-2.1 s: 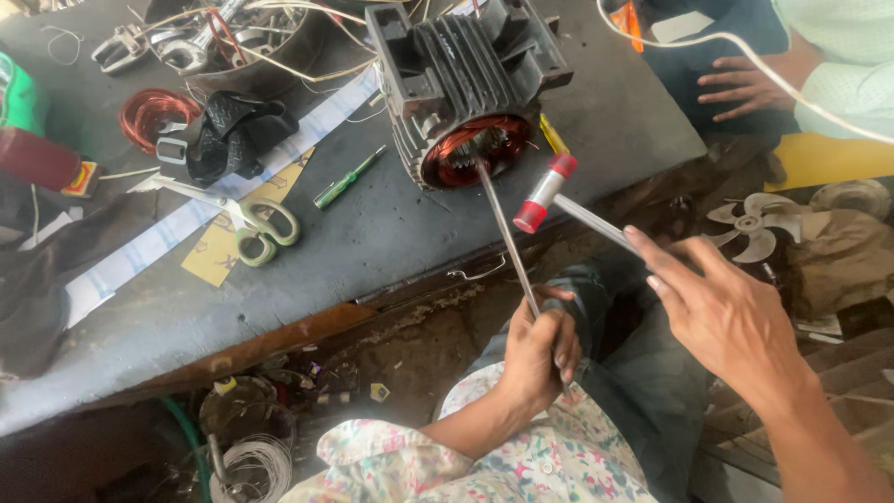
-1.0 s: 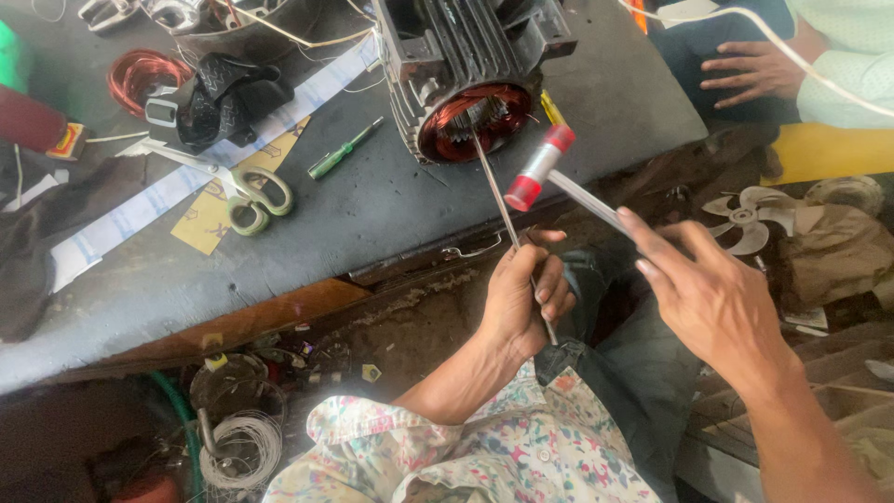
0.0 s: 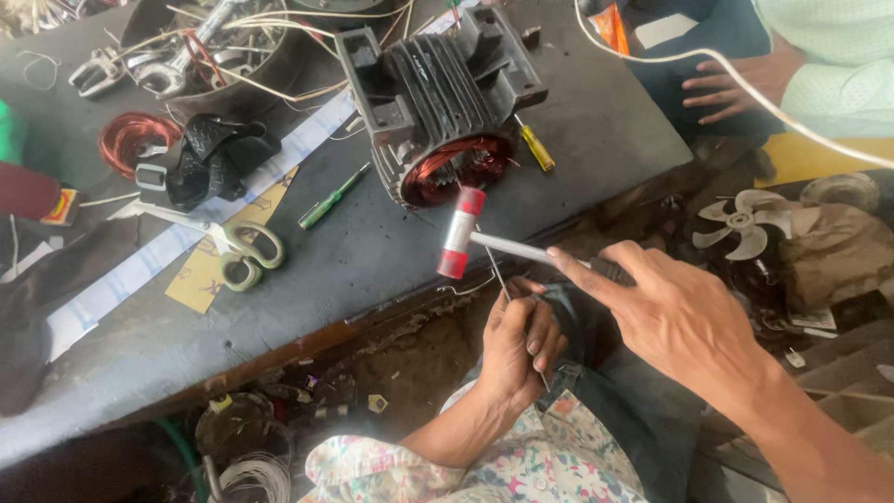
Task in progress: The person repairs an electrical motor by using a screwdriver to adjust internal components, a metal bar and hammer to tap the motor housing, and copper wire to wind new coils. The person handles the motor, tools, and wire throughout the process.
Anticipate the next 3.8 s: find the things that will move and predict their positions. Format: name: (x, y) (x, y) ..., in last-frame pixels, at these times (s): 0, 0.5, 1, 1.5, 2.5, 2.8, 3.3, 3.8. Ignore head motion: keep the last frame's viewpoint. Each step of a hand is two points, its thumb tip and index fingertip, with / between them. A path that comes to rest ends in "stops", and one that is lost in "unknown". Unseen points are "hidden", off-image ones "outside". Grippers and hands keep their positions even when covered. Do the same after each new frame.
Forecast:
black finned motor housing with copper windings: (440, 106) (440, 106) (440, 106) (440, 106) (440, 106) (440, 106) (491, 118) hidden
red-tipped mallet with grey grip: (542, 256) (562, 257) (583, 273) (660, 240) (665, 194) stops
long flat metal bar: (500, 279) (506, 285) (503, 280) (537, 292) (578, 282) (576, 148) (603, 104) (632, 292)
left hand: (531, 293)/(539, 287) (533, 295)/(541, 291) (537, 302)/(545, 294) (588, 399)/(604, 384) (464, 305)/(442, 271) (401, 185)/(311, 80) (509, 109)/outside unknown
right hand: (627, 298)/(564, 251) (644, 302)/(581, 247) (625, 316)/(598, 257) (682, 296)/(685, 239) (572, 292)/(565, 261) (549, 207)/(553, 168) (578, 165)/(586, 138) (627, 299)/(649, 248)

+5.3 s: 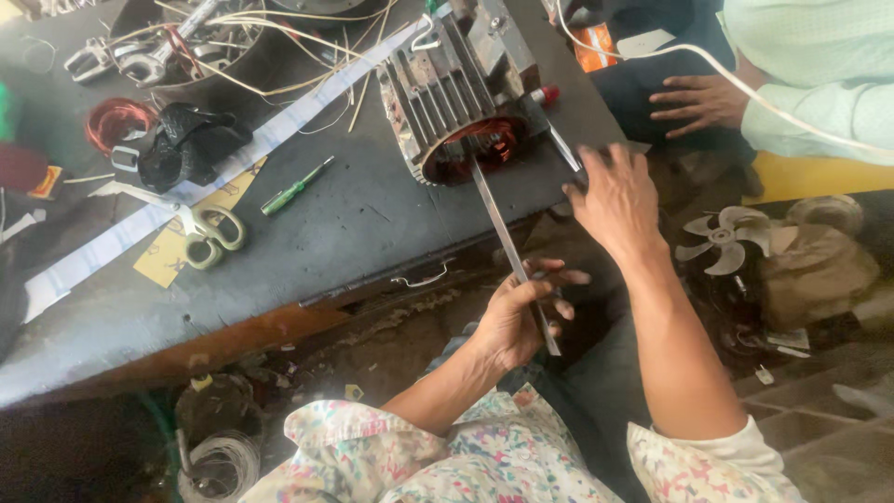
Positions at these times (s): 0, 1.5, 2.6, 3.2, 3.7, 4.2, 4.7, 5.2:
red-tipped mallet with grey grip: (576, 168) (552, 235) (574, 238) (596, 250) (611, 253) (595, 230) (623, 260) (648, 232)
long flat metal bar: (513, 256) (521, 275) (523, 267) (527, 279) (526, 264) (522, 264) (540, 273) (520, 298)
left hand: (546, 287)/(555, 267) (554, 302)/(565, 284) (560, 300)/(566, 287) (564, 315)/(572, 305) (561, 297)/(566, 290) (561, 295)/(565, 287) (579, 308)/(590, 303) (529, 387)/(536, 383)
right hand: (571, 184)/(582, 146) (586, 275)/(560, 228) (599, 277)/(582, 230) (615, 289)/(603, 241) (624, 293)/(618, 243) (602, 266)/(592, 217) (638, 305)/(633, 255) (651, 267)/(655, 223)

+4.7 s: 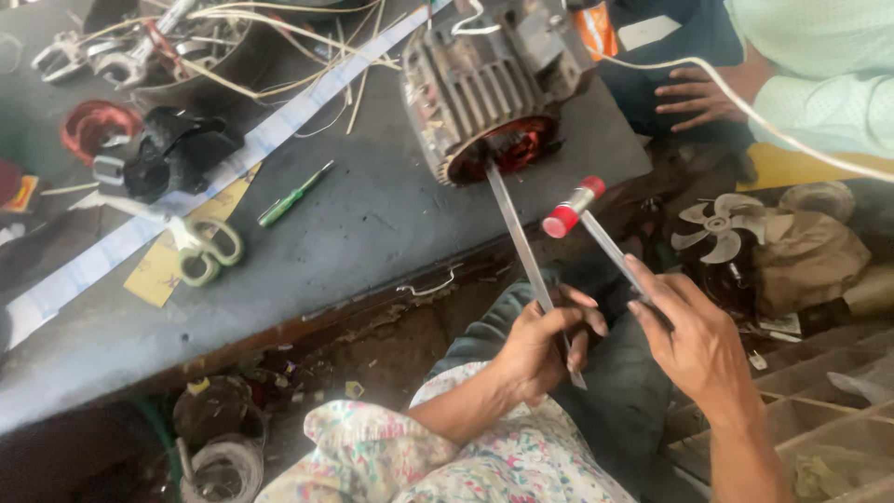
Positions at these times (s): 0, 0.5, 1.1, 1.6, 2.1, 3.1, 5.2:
black finned motor housing with copper windings: (486, 91) (486, 91) (486, 91) (486, 91) (493, 117) (331, 140) (374, 180)
red-tipped mallet with grey grip: (622, 264) (648, 227) (635, 168) (613, 143) (652, 146) stops
long flat metal bar: (534, 274) (513, 299) (312, 228) (332, 110) stops
yellow-handled screwdriver: hidden hidden hidden hidden hidden (496, 98) (443, 232)
left hand: (575, 310)/(585, 304) (525, 392)/(532, 387) (290, 318)/(272, 277) (357, 135)/(309, 58) (561, 91)/(537, 37) (219, 180)/(138, 80) (388, 72)/(405, 60)
right hand: (635, 307)/(631, 256) (646, 265)/(651, 220) (623, 192)/(631, 152) (601, 173)/(610, 130) (581, 224)/(589, 190) (506, 121)/(500, 88) (455, 254)/(446, 226)

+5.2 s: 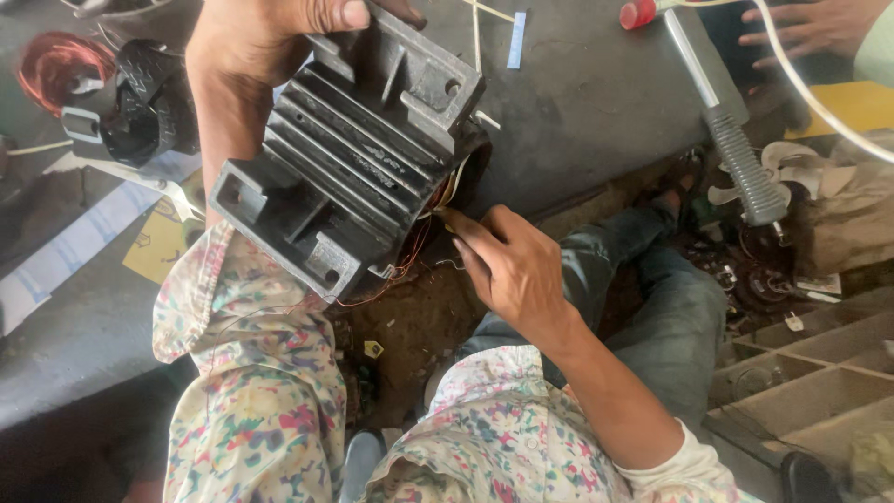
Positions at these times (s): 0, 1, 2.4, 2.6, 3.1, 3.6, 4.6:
black finned motor housing with copper windings: (356, 161) (355, 168) (355, 182) (376, 182) (356, 184) (360, 227) (356, 202)
yellow-handled screwdriver: (444, 214) hidden (459, 221) (470, 230) (463, 229) (464, 240) (475, 247)
left hand: (360, 17)/outside (364, 23)/outside (367, 55)/(372, 22) (370, 33)/(380, 6) (330, 47)/outside (352, 139)/(400, 57) (326, 98)/(366, 41)
right hand: (459, 238)/(447, 209) (436, 236)/(442, 220) (533, 218)/(553, 114) (513, 218)/(540, 106) (495, 212)/(551, 136) (440, 246)/(491, 121) (491, 273)/(484, 233)

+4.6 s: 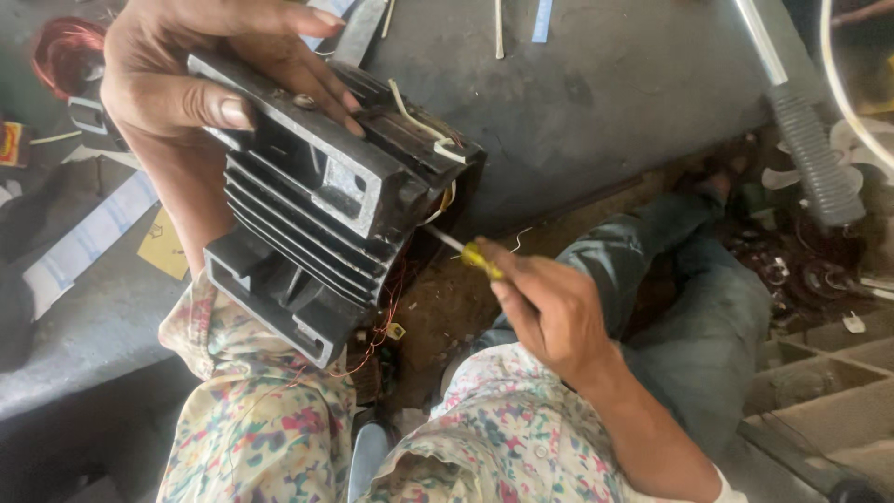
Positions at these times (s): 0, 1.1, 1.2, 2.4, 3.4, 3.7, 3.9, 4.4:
black finned motor housing with copper windings: (335, 210) (353, 199) (349, 195) (334, 211) (343, 223) (339, 237) (352, 229) (365, 178)
yellow-handled screwdriver: (469, 253) hidden hidden hidden (600, 95) outside outside (597, 2)
left hand: (270, 114)/(317, 39) (268, 94)/(297, 53) (266, 99)/(293, 57) (269, 119)/(333, 63) (280, 114)/(360, 19) (277, 140)/(363, 33) (298, 120)/(375, 4) (331, 17)/outside
right hand: (486, 280)/(478, 239) (429, 274)/(419, 240) (432, 271)/(421, 237) (437, 289)/(430, 249) (613, 133)/(616, 88) (590, 32)/outside (580, 65)/(584, 2) (516, 167)/(506, 123)

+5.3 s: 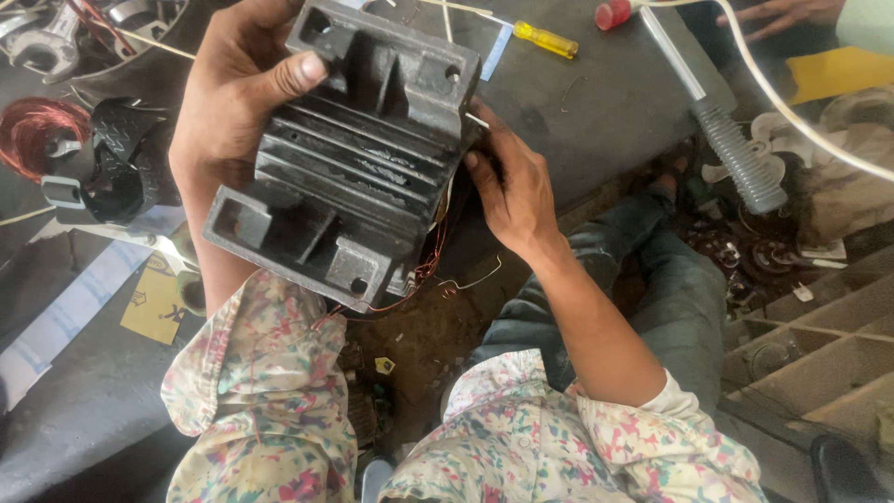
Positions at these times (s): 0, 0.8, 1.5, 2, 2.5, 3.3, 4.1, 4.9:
black finned motor housing with copper windings: (356, 161) (368, 135) (362, 113) (338, 188) (338, 180) (397, 85) (381, 78) (392, 70)
left hand: (321, 74)/outside (246, 33)/outside (136, 23)/outside (283, 116)/outside (271, 110)/outside (284, 78)/outside (253, 66)/outside (256, 67)/outside
right hand: (473, 151)/(475, 96) (482, 139)/(490, 83) (483, 156)/(491, 80) (469, 179)/(487, 90) (472, 151)/(463, 123) (546, 71)/(555, 13) (539, 98)/(544, 59) (537, 101)/(538, 60)

